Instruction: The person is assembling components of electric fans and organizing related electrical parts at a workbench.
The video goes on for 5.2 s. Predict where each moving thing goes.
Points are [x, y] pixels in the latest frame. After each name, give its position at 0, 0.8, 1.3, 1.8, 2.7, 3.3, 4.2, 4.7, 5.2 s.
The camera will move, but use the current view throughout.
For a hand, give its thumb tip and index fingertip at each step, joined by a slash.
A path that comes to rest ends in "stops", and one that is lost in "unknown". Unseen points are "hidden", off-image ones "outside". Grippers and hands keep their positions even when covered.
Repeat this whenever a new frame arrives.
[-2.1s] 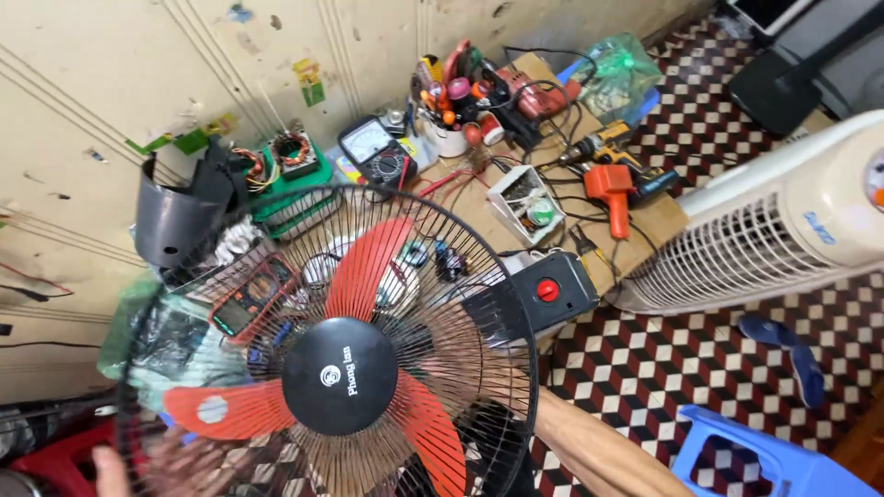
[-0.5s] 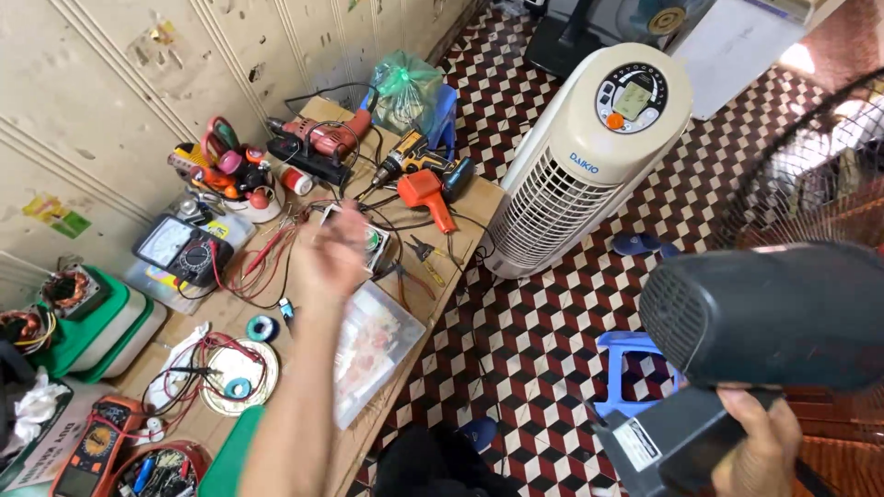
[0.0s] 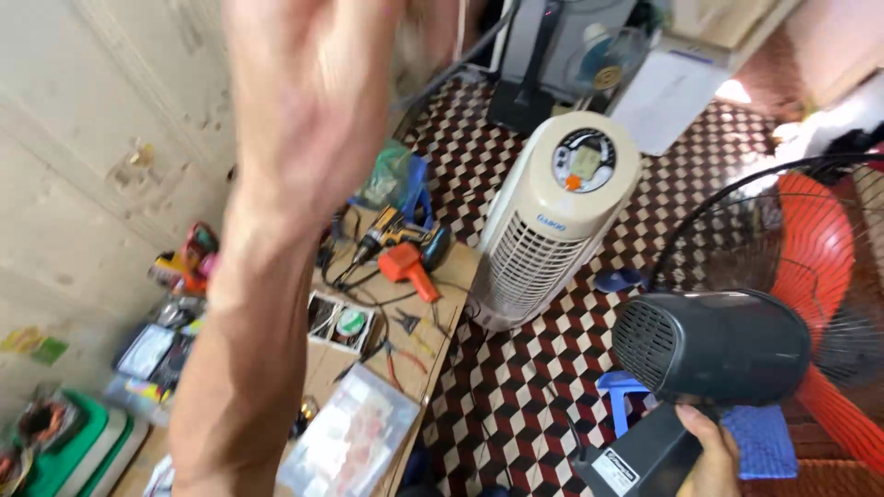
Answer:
black fan with red blades: [757, 345] [867, 300] [878, 159] [776, 59] [559, 71] [475, 61] [429, 122] [438, 133] [438, 133]
left hand: [378, 5]/[412, 21] outside outside/[813, 85] outside/[732, 6] [581, 9]/[561, 50] outside/[480, 31] [416, 34]/[413, 38] [454, 33]/[445, 37] outside
right hand: [684, 411]/[676, 395] [813, 317]/[793, 317] [858, 169]/[838, 177] [774, 64]/[756, 78] [608, 42]/[598, 51] [511, 19]/[497, 26] [436, 79]/[428, 85] [439, 51]/[431, 57] [506, 34]/[500, 50]

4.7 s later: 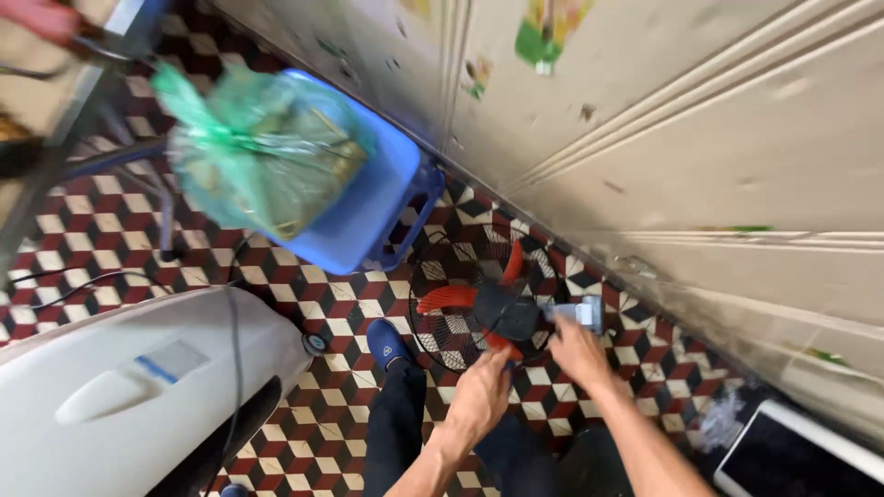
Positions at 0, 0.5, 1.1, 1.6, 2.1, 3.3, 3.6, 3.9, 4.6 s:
left hand: [504, 371]/[506, 349] outside outside outside outside outside outside outside outside
right hand: [556, 338]/[555, 319] outside/[448, 470] outside outside outside outside outside outside outside

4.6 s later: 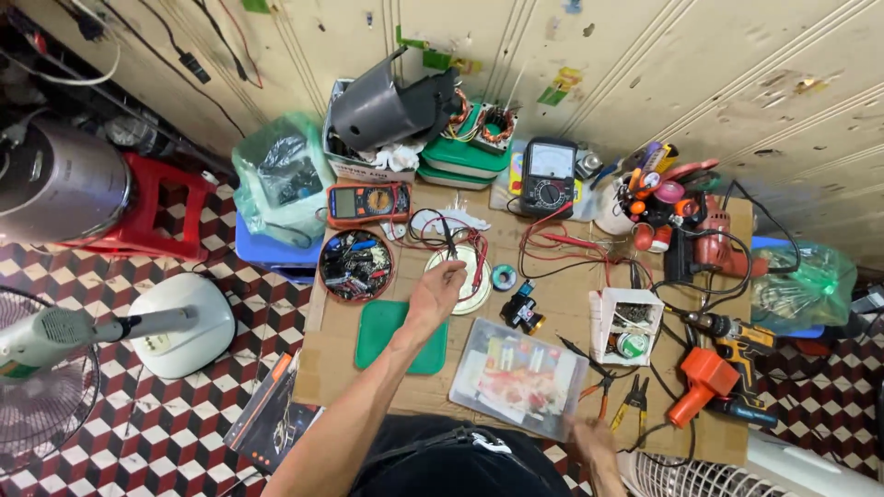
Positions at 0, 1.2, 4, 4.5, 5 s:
green plastic bag of fan parts: outside outside outside outside [125, 357]
left hand: [462, 274]/[462, 266] [277, 345]/[311, 343] outside outside [45, 352]/[87, 317]
right hand: [565, 413]/[576, 419] [404, 337]/[409, 319] [222, 342]/[238, 320] [116, 352]/[151, 339] outside/[191, 440]

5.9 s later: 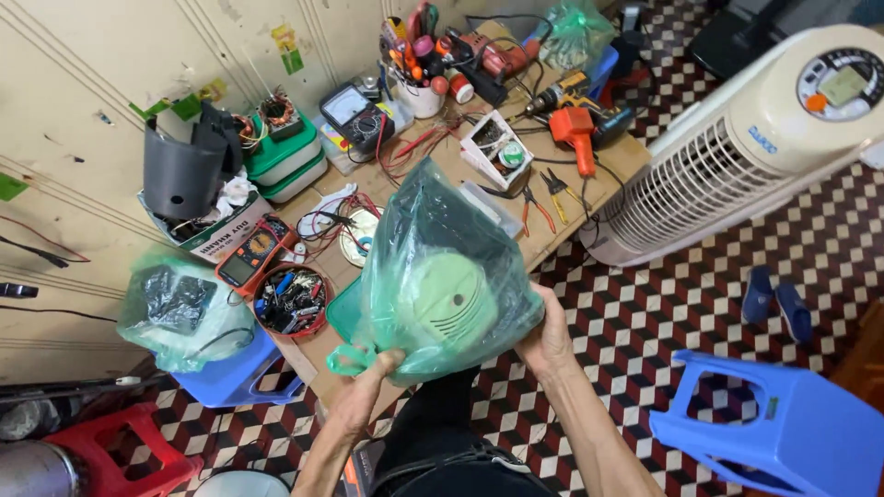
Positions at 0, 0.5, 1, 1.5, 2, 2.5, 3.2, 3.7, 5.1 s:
green plastic bag of fan parts: [442, 283] [420, 210] [431, 194] [443, 174] [443, 169] [453, 160] [434, 136] [436, 139] [424, 165]
pale green motor housing in clear wrap: [445, 301] [424, 145] [421, 139] [420, 137] [410, 124] [433, 117] hidden hidden [435, 63]
left hand: [392, 357]/[393, 347] [411, 229]/[409, 236] [459, 174]/[442, 174] [507, 151]/[486, 135] [423, 227]/[404, 225] [458, 201]/[424, 204] [472, 192]/[437, 160] [473, 210]/[446, 181] [438, 143]/[421, 131]
right hand: [536, 284]/[513, 278] [491, 217]/[464, 227] [486, 215]/[473, 234] [505, 168]/[492, 159] [491, 128]/[492, 135] [507, 145]/[503, 146] [475, 147]/[457, 152] [478, 139]/[465, 142] [445, 148]/[439, 137]

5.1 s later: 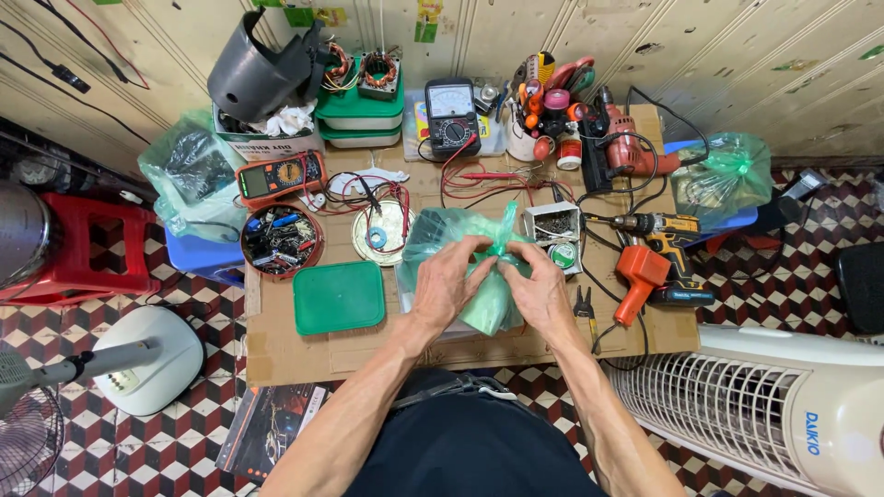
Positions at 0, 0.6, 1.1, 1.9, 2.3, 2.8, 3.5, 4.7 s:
green plastic bag of fan parts: [467, 269] [473, 281] [468, 279] [503, 285] [497, 290] [469, 284] [421, 273] [484, 274]
pale green motor housing in clear wrap: [483, 290] [483, 290] [483, 290] [483, 290] [483, 290] [476, 286] [430, 262] [404, 304]
left hand: [494, 262]/[486, 239] [455, 220]/[462, 222] [480, 264]/[468, 228] [428, 242]/[420, 241] [375, 271]/[369, 250] [353, 300]/[358, 272] [421, 307]/[414, 283] [398, 278]/[436, 281]
right hand: [502, 265]/[505, 246] [494, 273]/[500, 255] [518, 262]/[514, 248] [571, 257]/[575, 233] [510, 264]/[514, 272] [458, 274]/[486, 220] [480, 287]/[485, 243] [454, 359]/[459, 318]

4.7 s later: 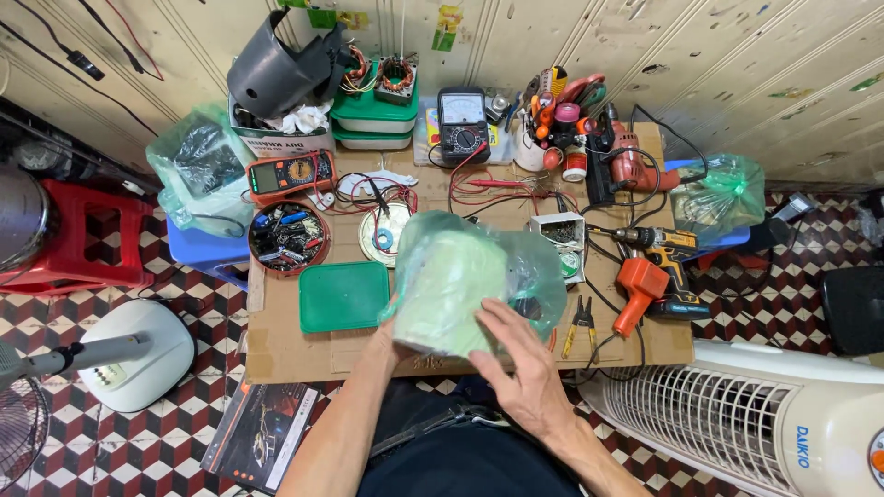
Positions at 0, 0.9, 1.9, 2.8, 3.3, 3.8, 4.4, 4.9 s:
green plastic bag of fan parts: [514, 273] [477, 310] stops
pale green motor housing in clear wrap: [450, 293] [433, 311] [517, 287] [539, 244] [519, 236] [469, 162] [429, 166] [246, 145]
left hand: [408, 280]/[445, 285] [412, 287]/[442, 290] [482, 267]/[502, 259] [416, 242]/[445, 221] [438, 211]/[481, 203] [383, 180]/[456, 163] [381, 177]/[442, 182] [289, 205]/[336, 202]
right hand: [476, 357]/[480, 317] [523, 255]/[493, 265] [508, 308]/[525, 264] [547, 203]/[562, 208] [511, 179]/[534, 189] [533, 70]/[556, 21] [464, 240]/[489, 94] [405, 196]/[438, 96]

